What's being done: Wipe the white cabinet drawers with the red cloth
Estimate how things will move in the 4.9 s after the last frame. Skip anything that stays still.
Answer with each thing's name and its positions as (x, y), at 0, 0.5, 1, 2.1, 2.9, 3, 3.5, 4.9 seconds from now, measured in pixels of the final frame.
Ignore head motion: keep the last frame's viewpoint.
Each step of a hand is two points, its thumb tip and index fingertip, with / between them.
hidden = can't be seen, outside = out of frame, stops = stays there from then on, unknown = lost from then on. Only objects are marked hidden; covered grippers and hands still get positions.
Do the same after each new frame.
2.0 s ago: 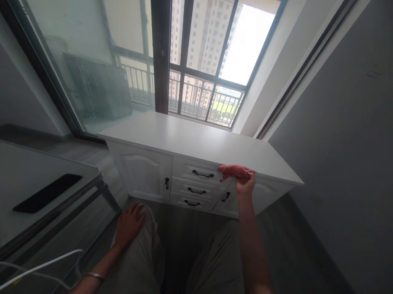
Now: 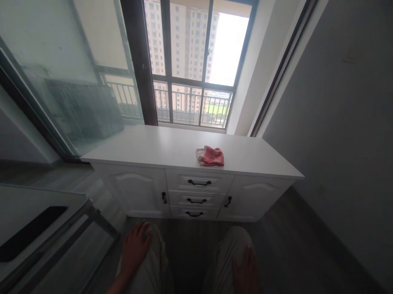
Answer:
left hand: (147, 232)/(149, 225) (148, 233)/(150, 225) (147, 233)/(149, 225) (145, 233)/(146, 226) (146, 231)/(146, 231) (148, 232)/(146, 235) (143, 231)/(140, 237) (135, 225)/(136, 231)

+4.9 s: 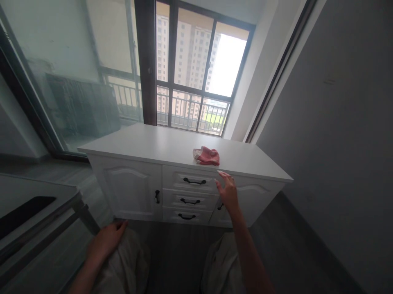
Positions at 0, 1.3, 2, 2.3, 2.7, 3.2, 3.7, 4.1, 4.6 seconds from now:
red cloth: (207, 156) (180, 272) (226, 279) (230, 280) (232, 289) (235, 251) (249, 237) (232, 289) (237, 261)
left hand: (127, 219)/(126, 227) (170, 270)/(175, 268) (194, 278)/(190, 234) (196, 275)/(193, 239) (207, 276)/(203, 279) (210, 229)/(203, 236) (214, 237)/(206, 236) outside (205, 237)/(202, 240)
right hand: (218, 180)/(217, 172) outside/(193, 273) (268, 259)/(268, 260) (272, 271)/(273, 276) (260, 277)/(262, 279) (272, 257)/(269, 260) (298, 251)/(296, 255) outside (277, 251)/(276, 254)

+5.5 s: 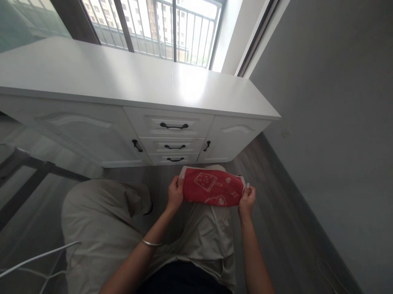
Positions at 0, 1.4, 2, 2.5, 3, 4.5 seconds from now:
red cloth: (212, 187) (211, 190) (212, 191) (213, 193) (209, 192) (169, 185)
left hand: (183, 176)/(182, 184) (187, 172)/(186, 175) (191, 175)/(190, 179) (201, 177)/(201, 184) (195, 188)/(196, 179) unknown
right hand: (248, 185)/(245, 189) (239, 177)/(241, 179) (238, 179)/(239, 182) unknown

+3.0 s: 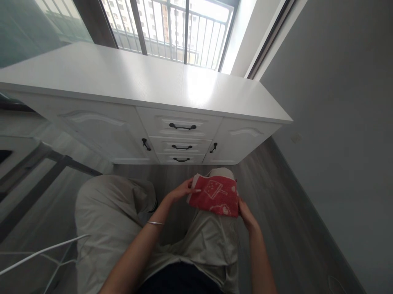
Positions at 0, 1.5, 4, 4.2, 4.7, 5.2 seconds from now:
red cloth: (215, 195) (176, 185) (163, 195) (163, 190) (163, 185) (160, 191)
right hand: (235, 194)/(230, 199) (172, 205)/(171, 185) (166, 213)/(160, 195) (166, 204)/(164, 184) (171, 193)/(164, 186) (174, 192)/(164, 184)

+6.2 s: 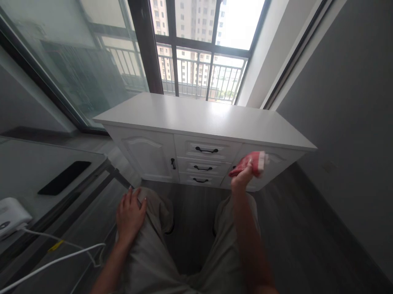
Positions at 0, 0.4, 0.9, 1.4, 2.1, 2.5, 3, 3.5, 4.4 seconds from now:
red cloth: (212, 154) (220, 124) stops
left hand: (143, 197)/(138, 190) (143, 199)/(141, 189) (144, 197)/(140, 189) (149, 183)/(152, 183) (165, 172)/(164, 180) (162, 172)/(163, 180) stops

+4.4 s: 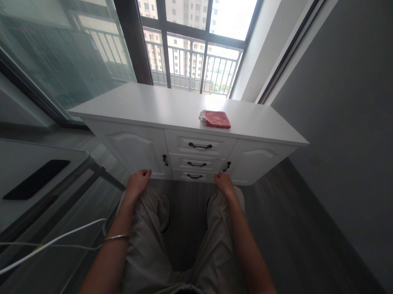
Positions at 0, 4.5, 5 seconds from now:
left hand: (150, 170)/(151, 177) (160, 168)/(161, 175) (160, 168)/(161, 176)

